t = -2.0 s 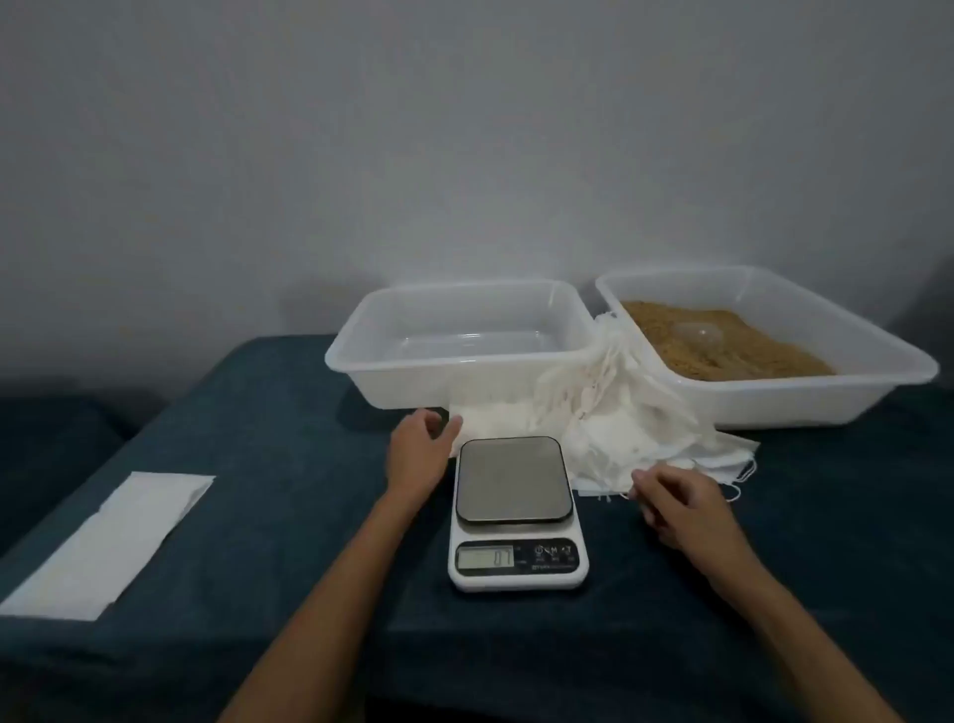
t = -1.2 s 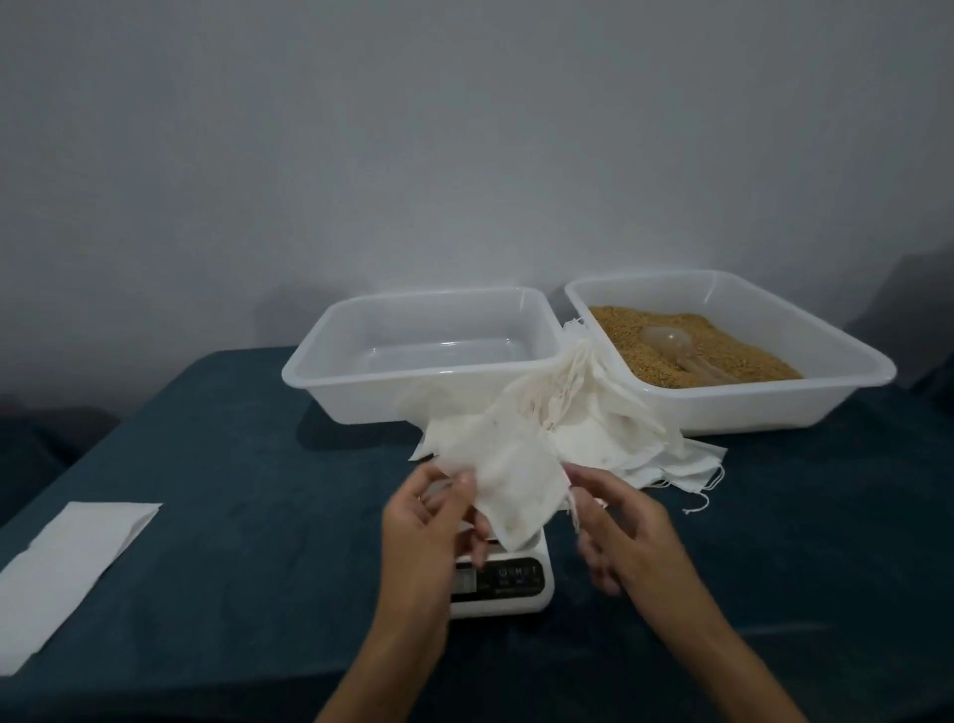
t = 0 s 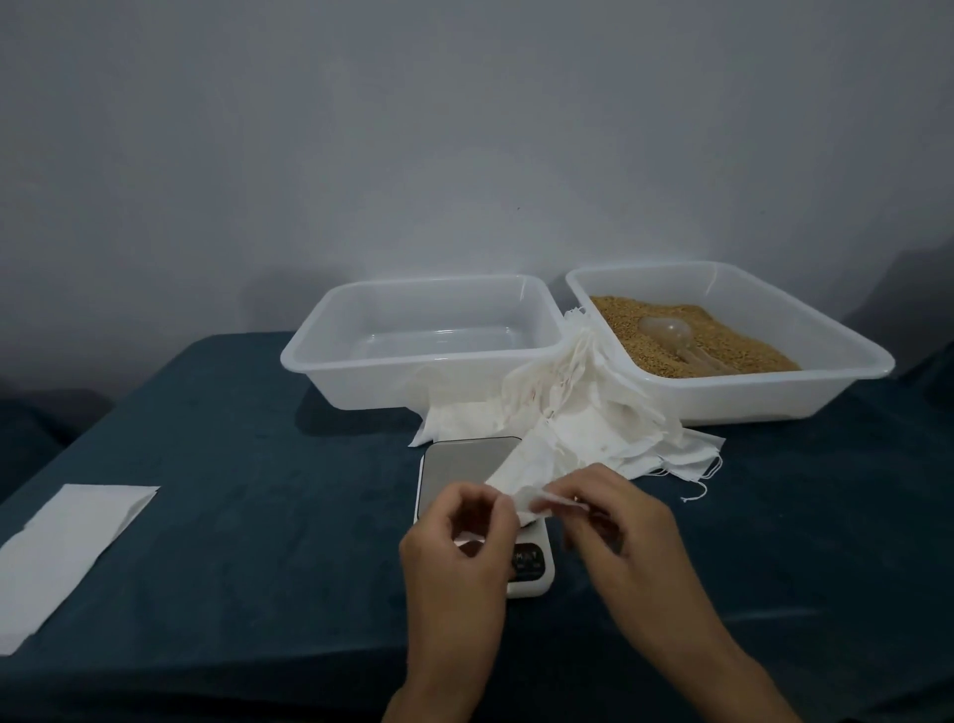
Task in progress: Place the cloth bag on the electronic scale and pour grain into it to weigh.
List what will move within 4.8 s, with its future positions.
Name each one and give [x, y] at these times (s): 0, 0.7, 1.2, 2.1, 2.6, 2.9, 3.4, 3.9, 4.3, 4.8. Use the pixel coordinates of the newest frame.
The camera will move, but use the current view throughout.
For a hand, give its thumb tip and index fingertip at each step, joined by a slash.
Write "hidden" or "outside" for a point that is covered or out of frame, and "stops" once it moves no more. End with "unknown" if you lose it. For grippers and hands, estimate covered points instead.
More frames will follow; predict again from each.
white cloth drawstring bag: [522, 480] [526, 520] [533, 516] [523, 423] [486, 408] [478, 410] stops
clear plastic scoop: [674, 334] [674, 334] [674, 334] [674, 334] [674, 334] [667, 332] [692, 330] [711, 352] [696, 343] [623, 321]
left hand: [509, 497]/[517, 513] [506, 524]/[510, 519] [485, 504]/[478, 489] [555, 432]/[545, 395] [521, 406]/[512, 396] [514, 409]/[501, 388] stops
right hand: [551, 505]/[535, 511] [554, 507]/[567, 502] [559, 480]/[582, 518] [577, 309]/[538, 383] [676, 353]/[701, 330] [714, 370]/[712, 351] [734, 348]/[735, 329] [722, 365]/[745, 351] [745, 341]/[758, 348] [675, 326]/[670, 328]

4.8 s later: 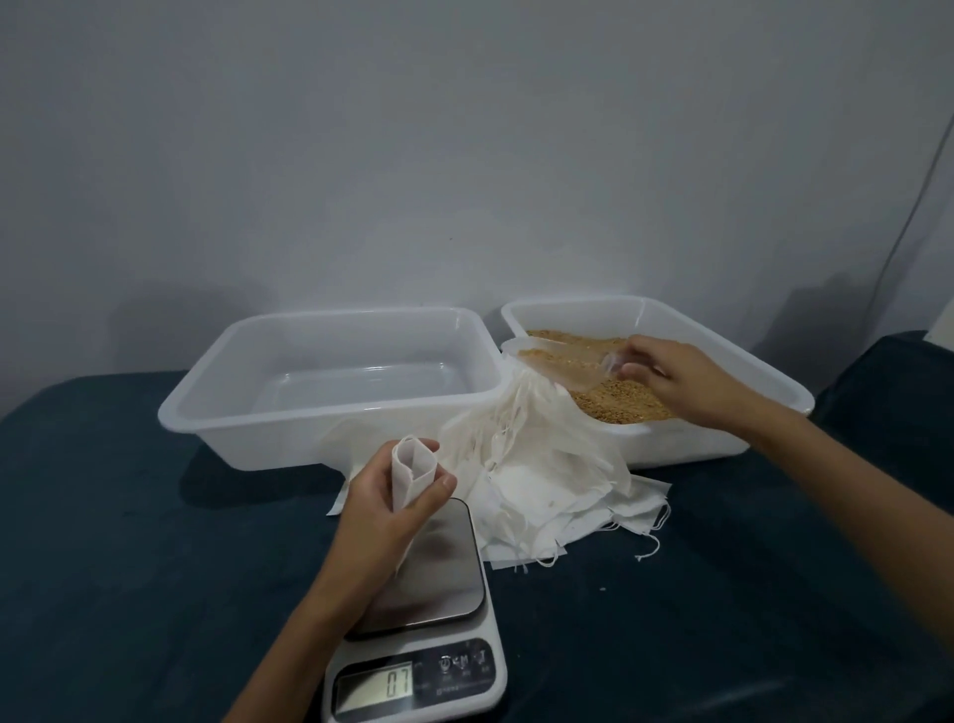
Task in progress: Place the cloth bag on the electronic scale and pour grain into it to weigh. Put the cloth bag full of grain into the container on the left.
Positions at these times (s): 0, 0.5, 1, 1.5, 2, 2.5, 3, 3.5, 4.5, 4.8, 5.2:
white cloth drawstring bag: [413, 480] [423, 482] [419, 484] [414, 486] [414, 484] [416, 502] [422, 490] [415, 498] [443, 494] [415, 417] [387, 373]
clear plastic scoop: [569, 365] [494, 432] [464, 430] [460, 430] [465, 419] [477, 407] [607, 336] [592, 382] stops
left hand: [452, 475]/[439, 450] [457, 474]/[447, 448] [452, 470]/[441, 441] [448, 467]/[441, 445] [443, 464]/[444, 454] [435, 462]/[432, 450] [453, 481]/[442, 452] [423, 453]/[450, 475] [458, 477]/[472, 483] [423, 376]/[436, 399] [387, 351]/[379, 351]
right hand: [620, 368]/[614, 370] [580, 401]/[553, 391] [559, 379]/[535, 367] [547, 378]/[525, 367] [545, 366]/[520, 354] [554, 368]/[531, 355] [639, 348]/[660, 360] [627, 387]/[638, 395] [497, 398]/[484, 410] [513, 391]/[486, 395] [533, 393]/[503, 399]

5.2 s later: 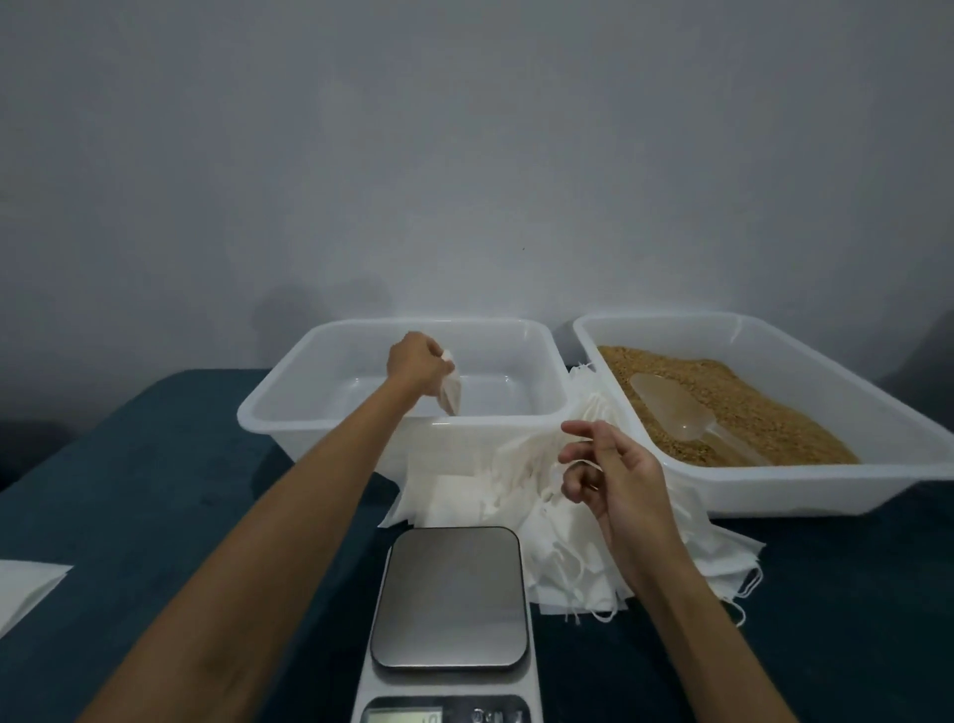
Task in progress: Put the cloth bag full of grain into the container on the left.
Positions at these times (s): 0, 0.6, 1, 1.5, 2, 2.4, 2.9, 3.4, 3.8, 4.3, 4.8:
white cloth drawstring bag: [449, 385] [473, 405] stops
white cloth drawstring bag: hidden [502, 479] [496, 475] [476, 499] [484, 518] [484, 533] [483, 490] [472, 489] [485, 475] [477, 477] [486, 491]
left hand: [448, 364]/[441, 363] [522, 449]/[503, 441] [459, 449]/[468, 464] [450, 472]/[435, 457] [489, 496]/[492, 502] [501, 499]/[505, 499] [450, 470]/[465, 484] [439, 464]/[463, 475] [440, 468]/[452, 480] [430, 461]/[444, 466] [446, 469]/[441, 439]
right hand: [598, 423]/[563, 427] [588, 433]/[552, 444] [511, 470]/[507, 445] [512, 482]/[511, 486] [505, 488]/[513, 486] [497, 481]/[491, 495] [529, 461]/[520, 461] [510, 472]/[519, 480] [531, 458]/[534, 465] [505, 473]/[502, 491] [522, 460]/[520, 480]

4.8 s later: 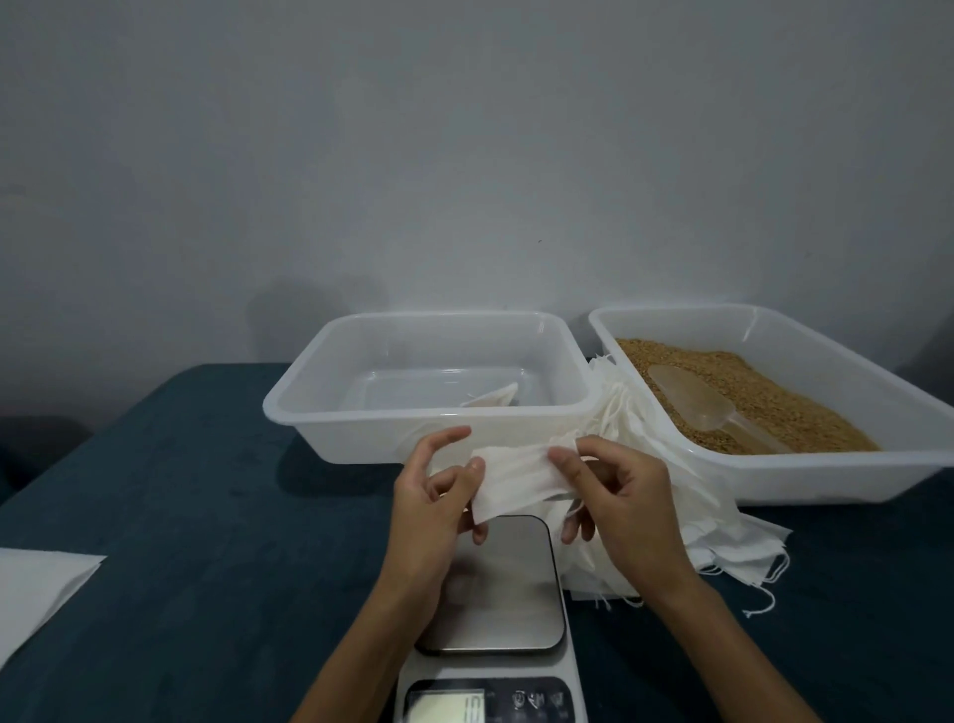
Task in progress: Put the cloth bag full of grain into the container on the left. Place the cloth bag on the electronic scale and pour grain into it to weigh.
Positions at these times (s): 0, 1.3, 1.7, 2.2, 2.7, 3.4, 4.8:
white cloth drawstring bag: [520, 480] [526, 534] [519, 534] [503, 528] [498, 523] [496, 515] [505, 517]
clear plastic scoop: [696, 400] [696, 400] [697, 400] [697, 400] [740, 406] [717, 406] [589, 455]
left hand: [479, 458]/[472, 429] [557, 527]/[556, 461] [553, 537]/[549, 483] [551, 519]/[533, 467] [545, 515]/[526, 462] [545, 515]/[528, 462] [552, 516]/[530, 481]
right hand: [558, 449]/[555, 468] [484, 430]/[518, 502] [569, 324]/[568, 397] [733, 447]/[746, 417] [813, 412]/[805, 404] [761, 428]/[769, 414] [653, 452]/[637, 424]

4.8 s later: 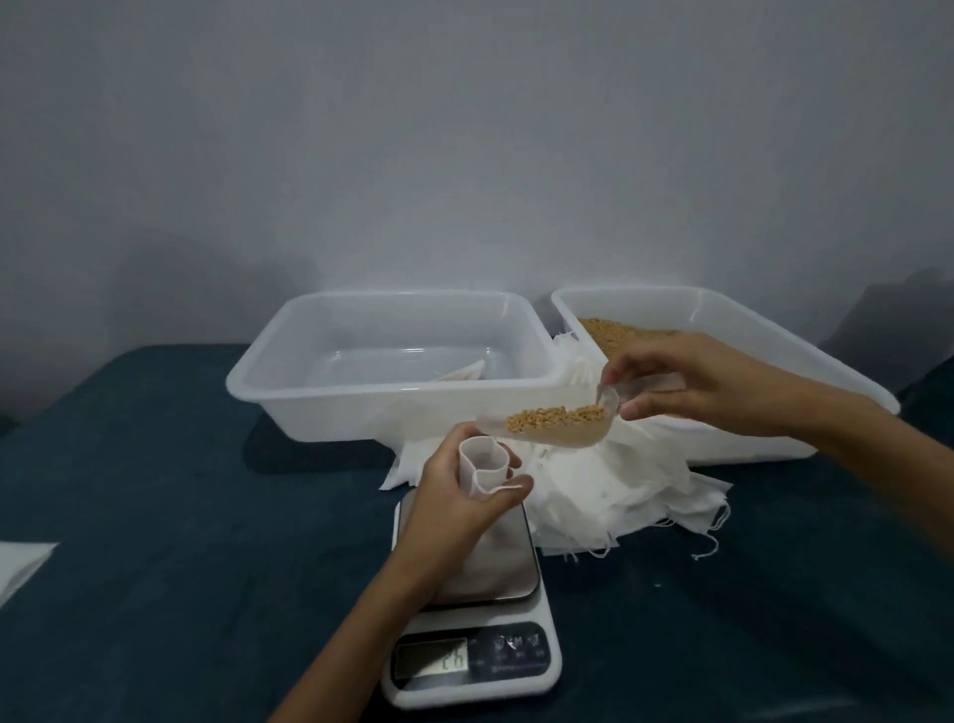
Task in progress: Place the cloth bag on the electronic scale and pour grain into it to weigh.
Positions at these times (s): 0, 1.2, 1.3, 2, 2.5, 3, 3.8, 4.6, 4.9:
clear plastic scoop: [560, 420] [547, 412] [548, 412] [547, 411] [545, 410] [543, 407] [535, 400] [545, 393] [636, 314]
left hand: [528, 476]/[506, 446] [525, 473]/[503, 429] stops
right hand: [619, 414]/[605, 389] [613, 386]/[587, 364] [613, 386]/[587, 362] [613, 387]/[589, 363] [610, 384]/[587, 359] [609, 384]/[584, 356] [598, 373]/[572, 348] [616, 379]/[598, 345] [670, 338]/[670, 321]

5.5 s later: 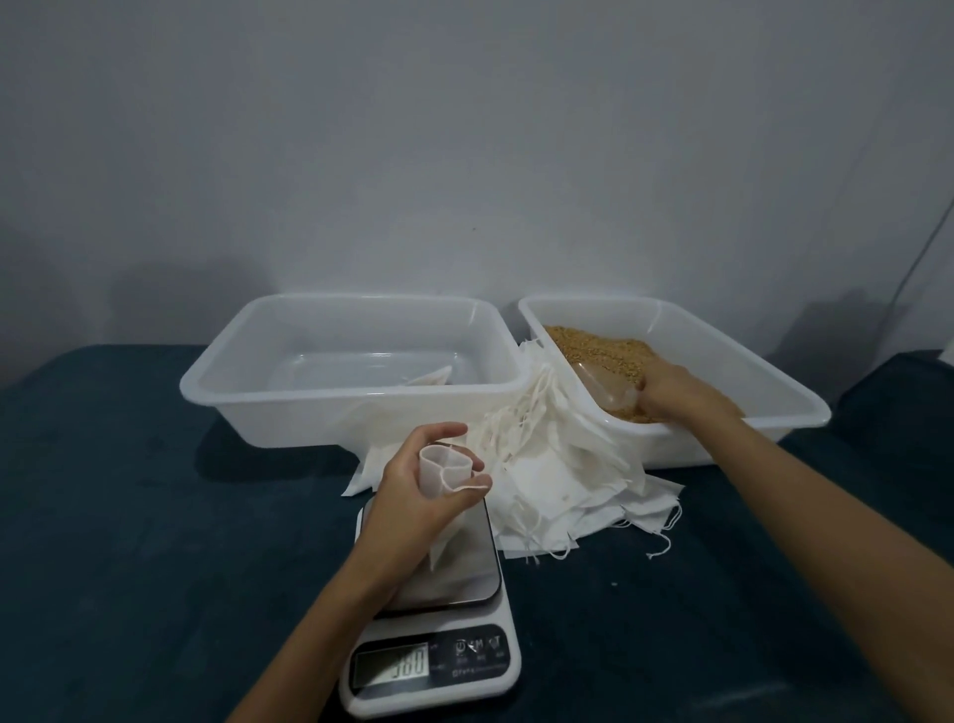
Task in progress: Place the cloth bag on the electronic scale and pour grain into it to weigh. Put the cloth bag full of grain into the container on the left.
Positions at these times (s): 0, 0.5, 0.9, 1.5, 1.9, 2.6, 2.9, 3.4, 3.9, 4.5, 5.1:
white cloth drawstring bag: [444, 489] [445, 487] [440, 486] [465, 478] [454, 480] [431, 438] [345, 305] hidden hidden hidden hidden
white cloth drawstring bag: hidden hidden hidden hidden hidden hidden hidden hidden hidden [460, 420] [467, 474]
left hand: [486, 477]/[467, 429] [484, 479]/[467, 430] [481, 483]/[466, 431] [467, 461]/[472, 467] [476, 450]/[483, 484] [439, 406]/[459, 437] [336, 276]/[342, 293] [327, 380]/[316, 382] [487, 446]/[462, 434] [429, 395]/[436, 396] [451, 439]/[458, 425]
right hand: [649, 406]/[650, 407] [578, 358]/[587, 364] [426, 472]/[446, 472] [490, 421]/[488, 434] [484, 394]/[475, 408] [535, 406]/[512, 413] [545, 408]/[517, 422] [556, 404]/[528, 416] [573, 399]/[547, 411] [531, 419]/[518, 418] [492, 452]/[486, 464]

